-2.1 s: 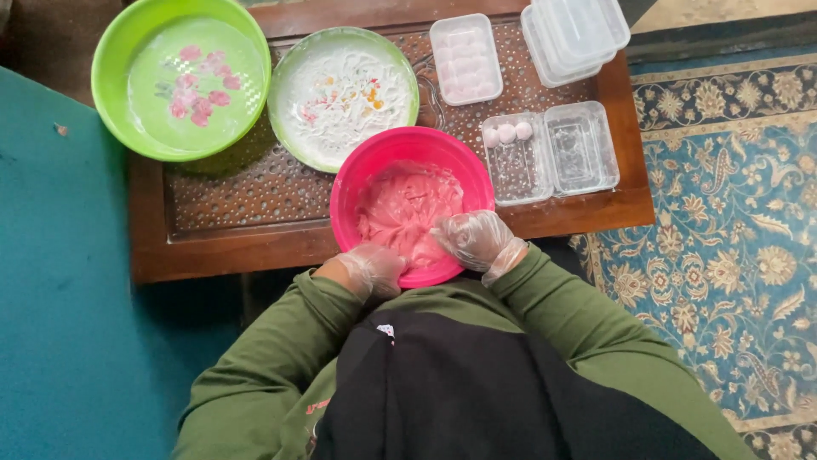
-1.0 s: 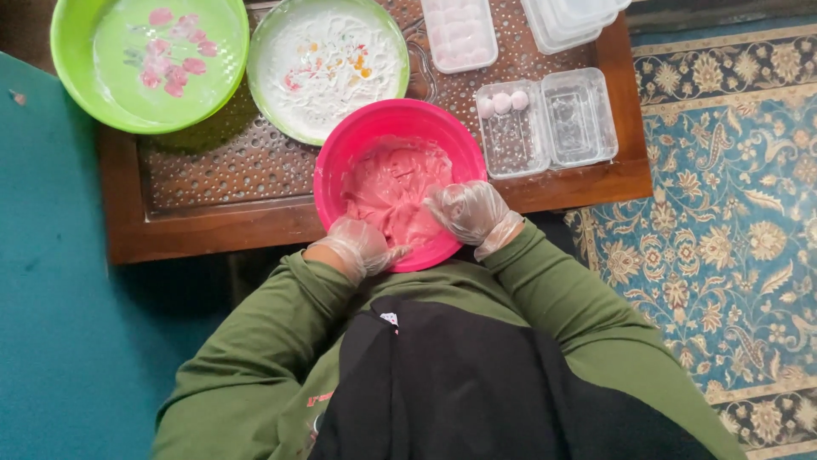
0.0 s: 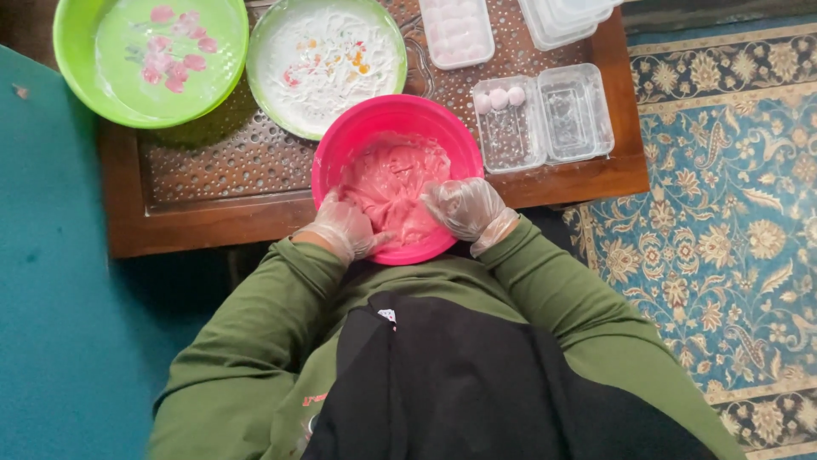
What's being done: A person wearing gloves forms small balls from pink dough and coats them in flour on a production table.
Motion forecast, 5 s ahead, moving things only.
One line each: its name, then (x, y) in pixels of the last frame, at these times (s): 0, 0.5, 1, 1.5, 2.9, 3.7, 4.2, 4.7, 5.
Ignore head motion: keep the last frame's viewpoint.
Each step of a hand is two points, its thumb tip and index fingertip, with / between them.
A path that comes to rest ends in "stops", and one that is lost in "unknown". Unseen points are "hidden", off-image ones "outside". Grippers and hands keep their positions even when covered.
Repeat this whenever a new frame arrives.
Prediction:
small piece of pink dough: hidden hidden hidden hidden hidden (420, 162) (453, 149) (414, 173) (394, 182)
left hand: (392, 219)/(366, 219) (385, 186)/(359, 171) (390, 181)/(364, 178) (383, 178)/(378, 173) (323, 184)/(312, 141) (396, 203)/(391, 170) (379, 192)/(375, 191) (386, 178)/(383, 173) (385, 185)/(391, 174)
right hand: (423, 197)/(437, 198) (419, 202)/(425, 199) (416, 206)/(426, 198) (411, 204)/(429, 200) (386, 201)/(382, 196) (439, 155)/(414, 140) (463, 138)/(458, 124) (411, 192)/(405, 152) (389, 187)/(381, 162)

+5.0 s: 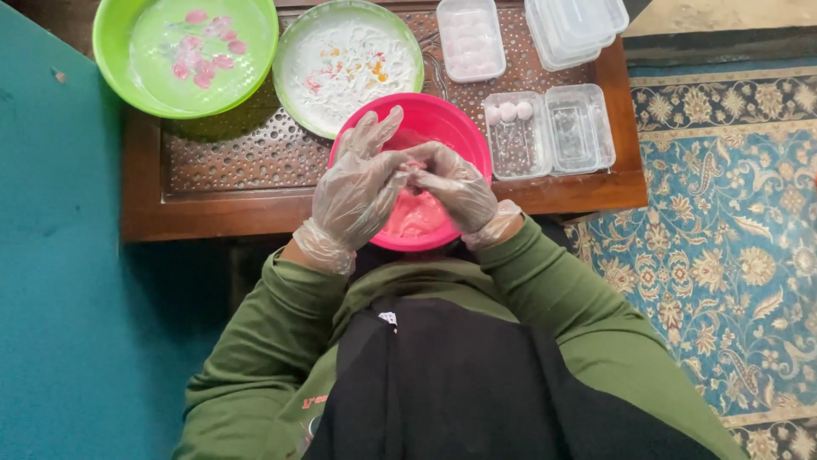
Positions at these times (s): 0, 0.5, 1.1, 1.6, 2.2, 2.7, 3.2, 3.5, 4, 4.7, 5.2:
small piece of pink dough: (415, 171) (434, 179) (429, 189) (435, 203) (428, 222) (420, 215) (404, 237) (401, 224) (395, 236) (410, 243) (338, 204)
left hand: (408, 172)/(413, 162) (417, 209)/(427, 171) (413, 227)/(416, 180) (421, 238)/(426, 204) (401, 242)/(406, 224) (385, 211)/(409, 201) (413, 234)/(416, 215) (408, 233)/(404, 208) (396, 244)/(394, 216) (402, 238)/(411, 238) (333, 207)/(342, 204)
right hand: (409, 177)/(402, 154) (438, 169)/(431, 158) (437, 189)/(429, 170) (438, 200)/(431, 186) (425, 223)/(421, 202) (428, 226)/(409, 197) (405, 255)/(392, 225) (412, 253)/(412, 202) (422, 237)/(426, 235) (415, 248)/(411, 234) (428, 199)/(424, 190)

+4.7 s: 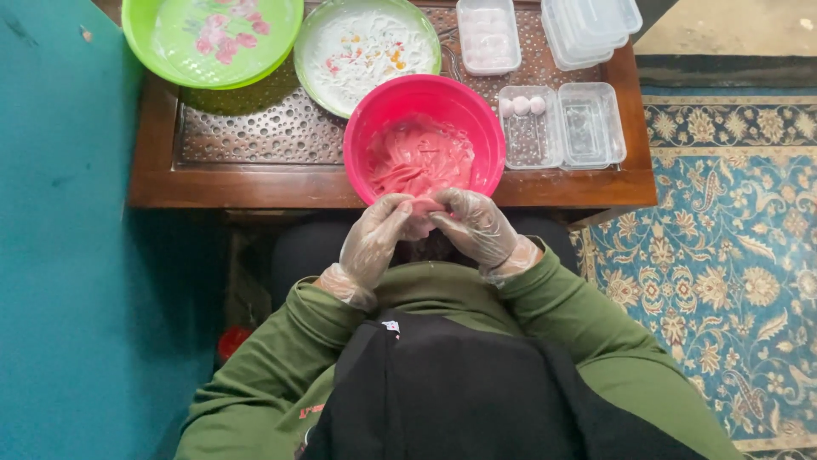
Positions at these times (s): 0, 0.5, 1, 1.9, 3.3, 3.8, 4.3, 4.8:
small piece of pink dough: (423, 207) (352, 166) (356, 169) (390, 168) (417, 181) (411, 186) stops
left hand: (415, 197)/(424, 200) (347, 169)/(355, 167) (351, 168)/(359, 167) (381, 168)/(393, 166) (416, 192)/(402, 146) (407, 184)/(411, 188) (394, 183)/(411, 182) (420, 191)/(427, 190)
right hand: (426, 216)/(423, 201) (442, 171)/(438, 161) (405, 147)/(411, 162) (441, 154)/(423, 149) (424, 182)/(423, 183) (409, 195)/(403, 172) (425, 191)/(416, 166) (411, 209)/(403, 168)

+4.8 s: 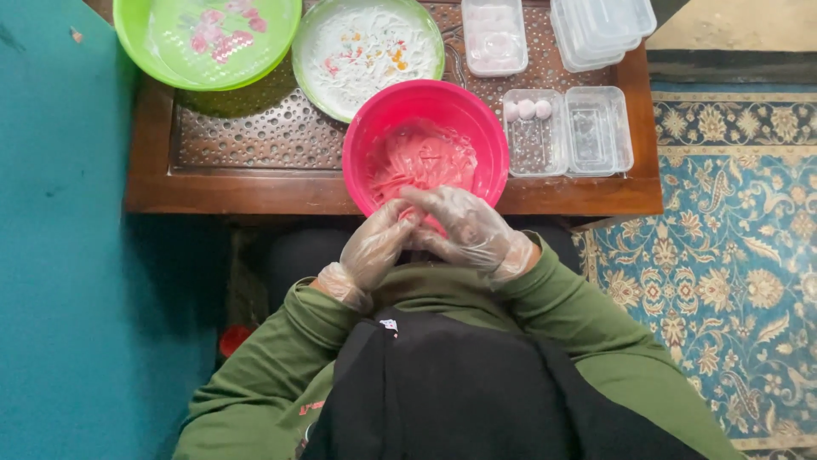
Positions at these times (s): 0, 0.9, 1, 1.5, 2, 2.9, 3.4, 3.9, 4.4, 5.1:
small piece of pink dough: (411, 213) (415, 214) (415, 212) (428, 218) (421, 220) (442, 196) (420, 224) (440, 201) (419, 228) (424, 231)
left hand: (423, 215)/(431, 212) (413, 213)/(421, 204) (416, 214)/(424, 206) (427, 210)/(430, 225) (409, 205)/(437, 206) (391, 212)/(410, 203) (417, 226)/(425, 221) (392, 208)/(418, 202) (425, 228)/(433, 233) (428, 225)/(437, 226)
right hand: (415, 230)/(407, 188) (416, 240)/(412, 176) (419, 239)/(413, 180) (432, 227)/(434, 222) (430, 223)/(416, 194) (483, 181)/(479, 171) (419, 230)/(424, 220) (461, 200)/(457, 180) (421, 242)/(433, 238) (416, 240)/(415, 207)

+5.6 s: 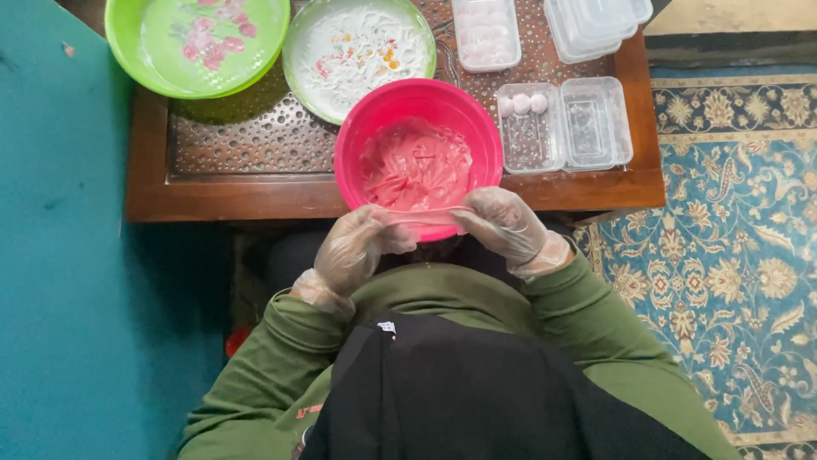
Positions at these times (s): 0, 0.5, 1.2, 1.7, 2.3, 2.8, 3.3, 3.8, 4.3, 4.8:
small piece of pink dough: (423, 215) (416, 230) (423, 210) (415, 231) (417, 221) (414, 238) (418, 226) (419, 234) (420, 224) (417, 227)
left hand: (386, 213)/(394, 219) (426, 229)/(426, 230) (383, 212)/(390, 206) (428, 235)/(429, 233) (393, 214)/(412, 204) (416, 243)/(421, 248) (406, 219)/(420, 212) (426, 239)/(432, 236) (416, 225)/(425, 213) (412, 222)/(423, 217)
right hand: (452, 213)/(461, 219) (411, 241)/(411, 214) (447, 208)/(442, 191) (412, 250)/(422, 242) (423, 230)/(426, 180) (428, 252)/(431, 253) (425, 230)/(426, 188) (418, 243)/(422, 236) (434, 225)/(432, 222) (416, 232)/(416, 209)

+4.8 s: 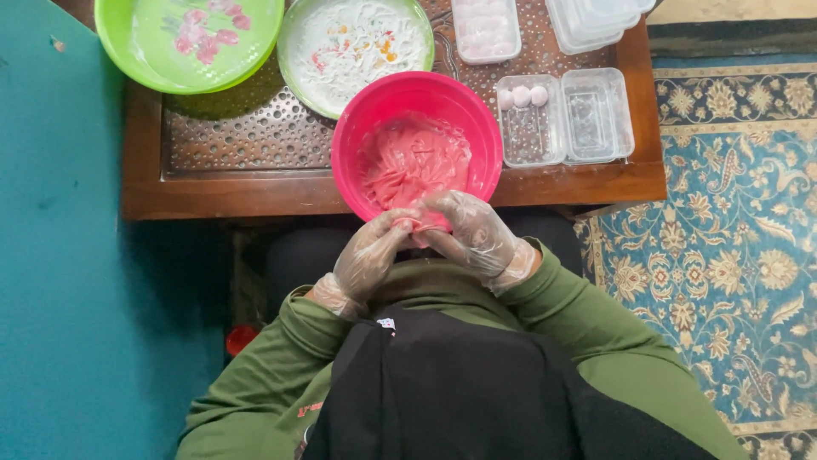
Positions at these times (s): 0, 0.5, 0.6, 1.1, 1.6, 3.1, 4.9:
left hand: (412, 220)/(423, 215) (410, 221)/(420, 216) (409, 219)/(418, 214) (411, 223)/(417, 220) (412, 225)/(418, 221) (405, 222)/(412, 210) (385, 211)/(426, 197)
right hand: (416, 230)/(416, 207) (412, 240)/(412, 231) (411, 239)/(411, 233) (412, 241)/(413, 236) (416, 242)/(416, 235) (427, 223)/(434, 229) (425, 207)/(416, 182)

